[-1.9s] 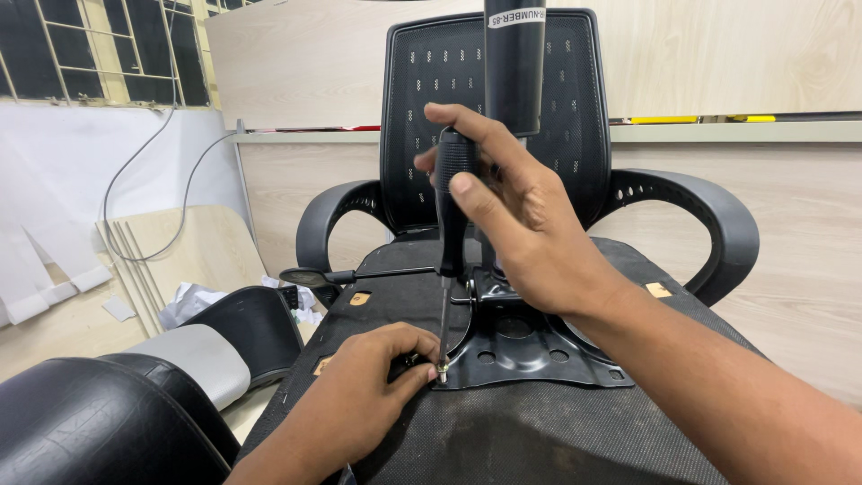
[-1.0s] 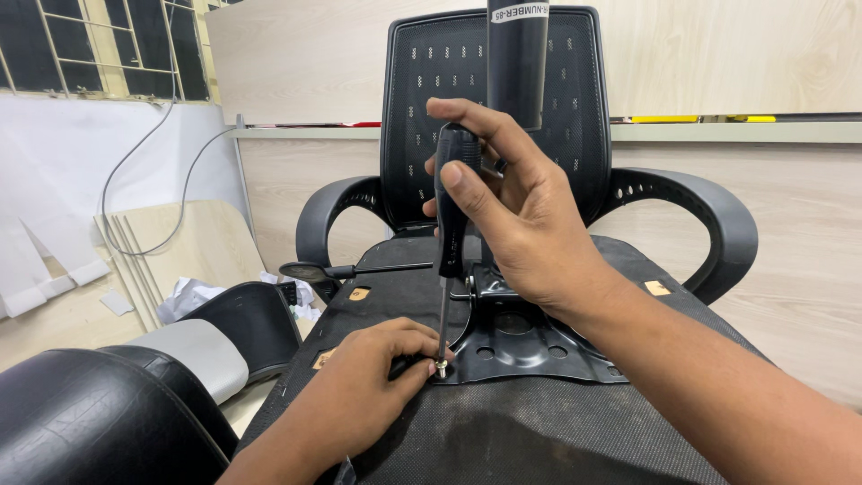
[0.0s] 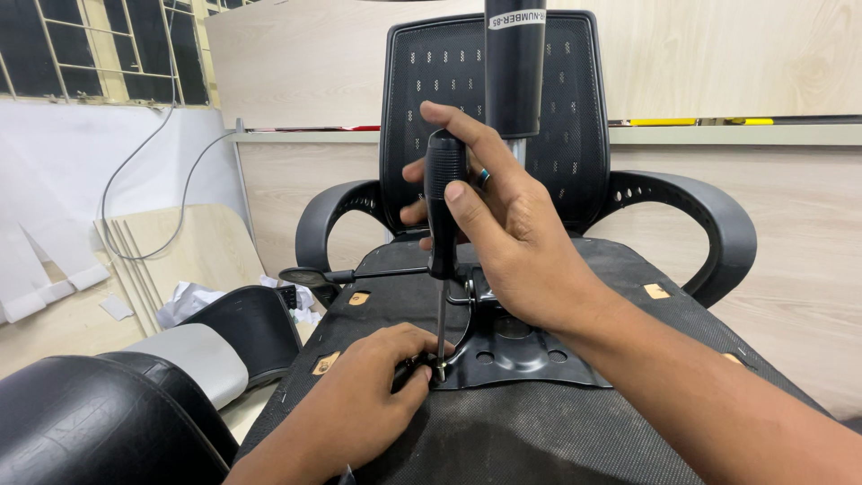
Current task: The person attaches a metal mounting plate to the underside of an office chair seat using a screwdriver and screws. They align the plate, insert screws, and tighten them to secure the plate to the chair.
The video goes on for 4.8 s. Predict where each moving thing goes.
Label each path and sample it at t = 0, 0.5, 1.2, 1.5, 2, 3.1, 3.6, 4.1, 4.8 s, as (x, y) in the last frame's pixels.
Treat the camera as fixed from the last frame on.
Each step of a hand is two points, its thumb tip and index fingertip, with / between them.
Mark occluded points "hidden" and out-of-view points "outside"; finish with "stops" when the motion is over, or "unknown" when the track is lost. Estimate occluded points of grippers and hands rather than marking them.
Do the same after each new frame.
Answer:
black-handled screwdriver: (443, 242) (460, 245) (451, 241) (454, 244) (441, 249) (420, 249) (426, 247) (429, 250) (446, 246)
left hand: (425, 374)/(438, 345) (424, 372)/(437, 348) (446, 370)/(443, 351) (450, 372)/(444, 357) (449, 377)/(439, 355) (446, 377)/(442, 361) (439, 371)/(437, 363) (444, 375)/(436, 360) (436, 371)/(441, 357)
right hand: (443, 187)/(424, 117) (477, 178)/(466, 112) (436, 196)/(447, 106) (450, 201)/(454, 98) (405, 208)/(406, 125) (394, 185)/(367, 130) (410, 179)/(383, 130) (421, 174)/(385, 134) (449, 170)/(423, 132)

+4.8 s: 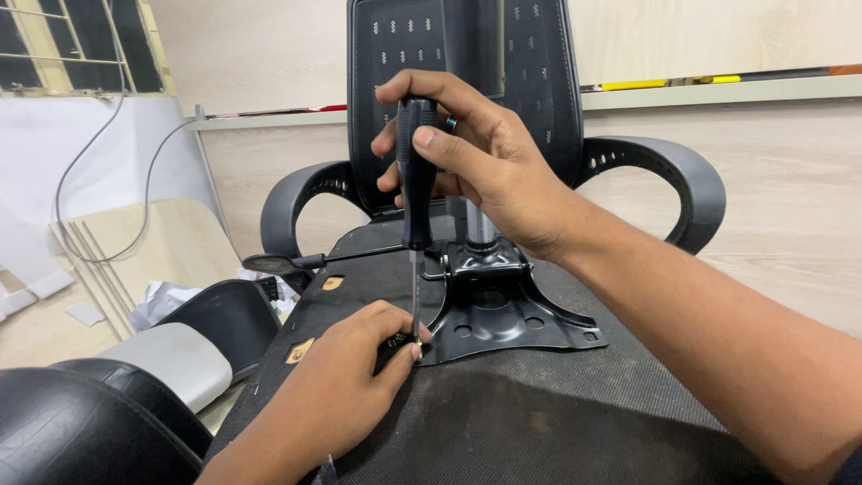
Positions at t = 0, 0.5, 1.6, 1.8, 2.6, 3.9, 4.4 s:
left hand: (416, 348)/(421, 334) (413, 349)/(421, 339) (424, 355)/(420, 342) (422, 351)/(430, 343) (422, 343)/(413, 314) (413, 351)/(418, 334) (417, 359)/(420, 350)
right hand: (413, 138)/(384, 99) (414, 135)/(395, 101) (404, 146)/(369, 64) (385, 155)/(361, 97) (397, 180)/(394, 85) (386, 161)/(374, 91) (395, 163)/(389, 105)

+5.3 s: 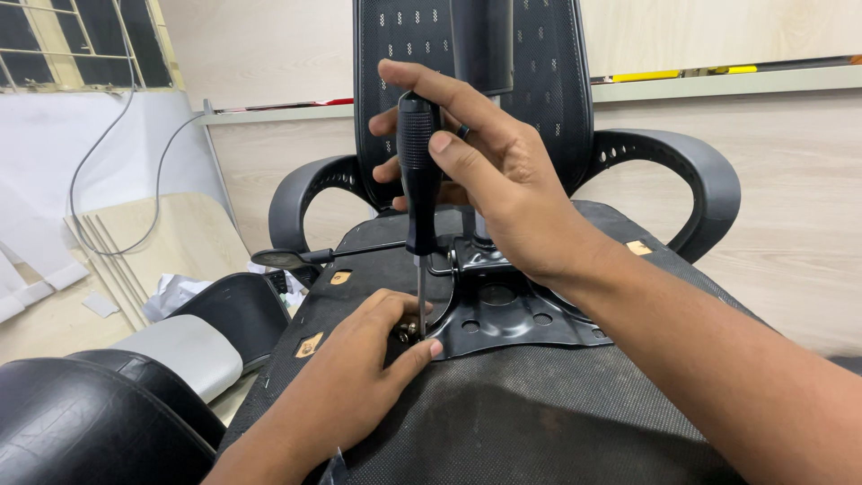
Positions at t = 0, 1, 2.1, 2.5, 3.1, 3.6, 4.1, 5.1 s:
left hand: (437, 345)/(427, 309) (431, 351)/(417, 291) (440, 340)/(430, 311) (432, 347)/(422, 313) (427, 349)/(418, 315) (431, 344)/(420, 313) (429, 347)/(416, 318) (397, 351)/(418, 324)
right hand: (433, 143)/(395, 77) (431, 163)/(423, 74) (418, 177)/(401, 78) (402, 178)/(389, 78) (419, 172)/(449, 55) (437, 155)/(429, 62) (420, 162)/(410, 90) (423, 137)/(378, 93)

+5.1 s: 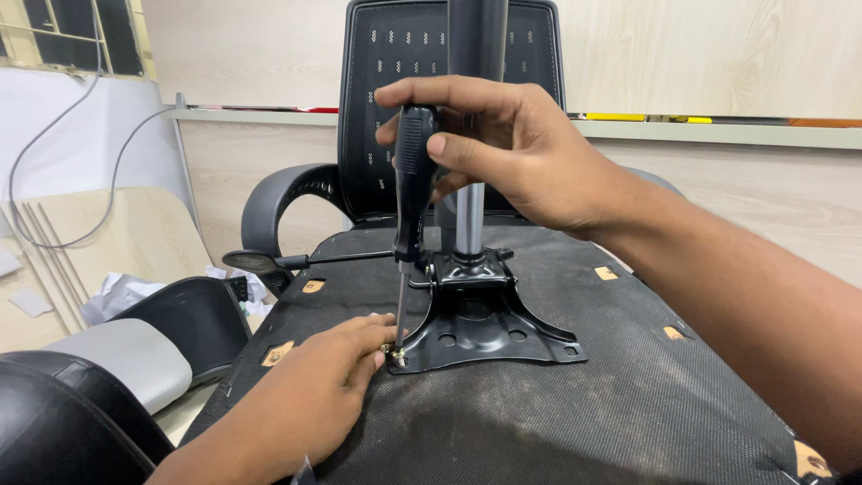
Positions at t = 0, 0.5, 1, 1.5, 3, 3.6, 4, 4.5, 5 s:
black-handled screwdriver: (408, 228) (417, 225) (418, 230) (431, 229) (403, 229) (408, 227) stops
left hand: (372, 362)/(395, 336) (370, 350)/(391, 306) (382, 362)/(406, 324) (417, 373)/(401, 317) (397, 362)/(405, 316) (400, 361)/(401, 317) (404, 363)/(406, 323) (407, 360)/(406, 319) (406, 358)/(395, 324)
right hand: (424, 147)/(382, 99) (416, 135)/(365, 81) (429, 145)/(381, 105) (430, 129)/(394, 100) (402, 141)/(345, 102) (385, 134)/(375, 150) (398, 140)/(389, 139) (378, 146)/(365, 141) (393, 138)/(356, 132)

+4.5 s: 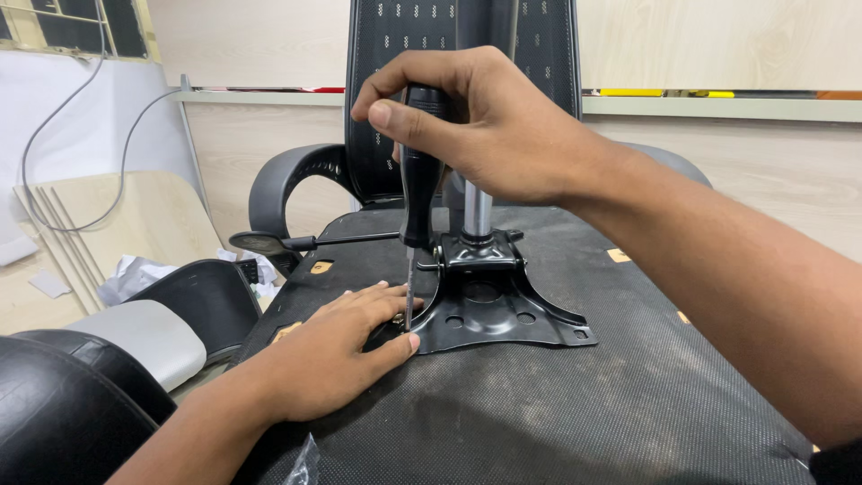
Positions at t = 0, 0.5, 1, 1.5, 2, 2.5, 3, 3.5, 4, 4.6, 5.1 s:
black-handled screwdriver: (418, 210) (418, 208) (437, 214) (413, 209) (418, 209) (427, 212) (412, 214) (389, 219) (402, 220) stops
bunch of screws with washers: (397, 321) (397, 321) (382, 319) (381, 318) (387, 319) (383, 322) (378, 321) (380, 321) (374, 318) (369, 327) (365, 322)
left hand: (415, 343)/(415, 303) (414, 341)/(404, 307) (421, 340)/(404, 317) (415, 338)/(408, 317) (404, 337)/(402, 319) (383, 339)/(412, 311) (390, 337)/(405, 312) (395, 342)/(398, 319) (407, 334)/(402, 330) (400, 345)/(408, 337) (383, 336)/(406, 325)
right hand: (385, 123)/(373, 119) (401, 113)/(362, 109) (437, 113)/(402, 106) (377, 123)/(331, 105) (401, 121)/(361, 94) (424, 136)/(381, 86) (400, 135)/(360, 107) (335, 148)/(296, 143) (360, 124)/(351, 134) (340, 144)/(314, 136) (352, 145)/(356, 148)

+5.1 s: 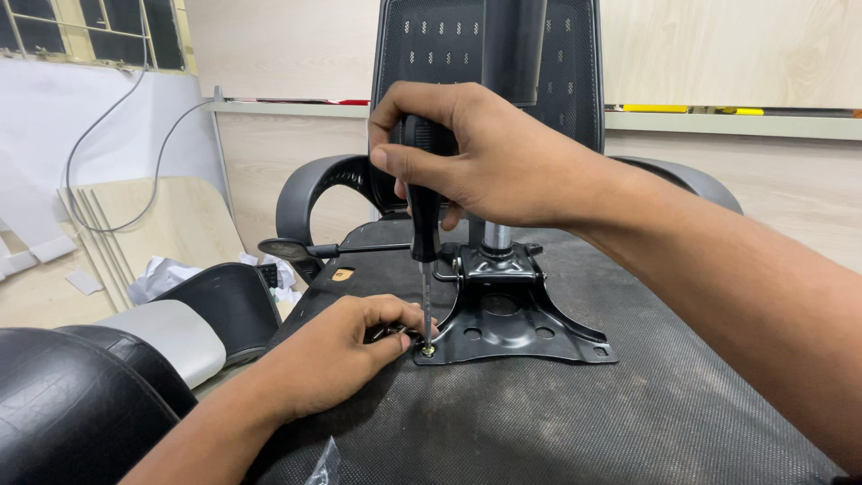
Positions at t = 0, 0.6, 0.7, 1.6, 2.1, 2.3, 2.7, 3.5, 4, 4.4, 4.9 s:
black-handled screwdriver: (426, 230) (427, 230) (428, 229) (435, 230) (436, 232) (431, 228) (410, 237) (476, 237) (498, 229) (520, 271) (585, 270)
bunch of screws with washers: (388, 330) (381, 334) (381, 333) (396, 336) (399, 338) (400, 337) (402, 341) (395, 334) (400, 326) (401, 329) (401, 321)
left hand: (405, 344)/(428, 335) (398, 349)/(425, 347) (396, 350)/(423, 350) (390, 353)/(423, 315) (397, 347)/(421, 329) (400, 339)/(417, 331) (401, 341)/(415, 319) (416, 352)/(425, 326) (427, 339)/(424, 325) (423, 347)/(427, 319) (419, 340)/(423, 318)
right hand: (384, 158)/(387, 161) (380, 151)/(374, 163) (382, 155)/(371, 162) (425, 167)/(394, 142) (422, 169)/(411, 144) (427, 154)/(378, 130) (369, 179)/(347, 154) (494, 148)/(484, 133) (528, 145)/(517, 137) (542, 193)/(528, 190) (585, 220)/(583, 227)

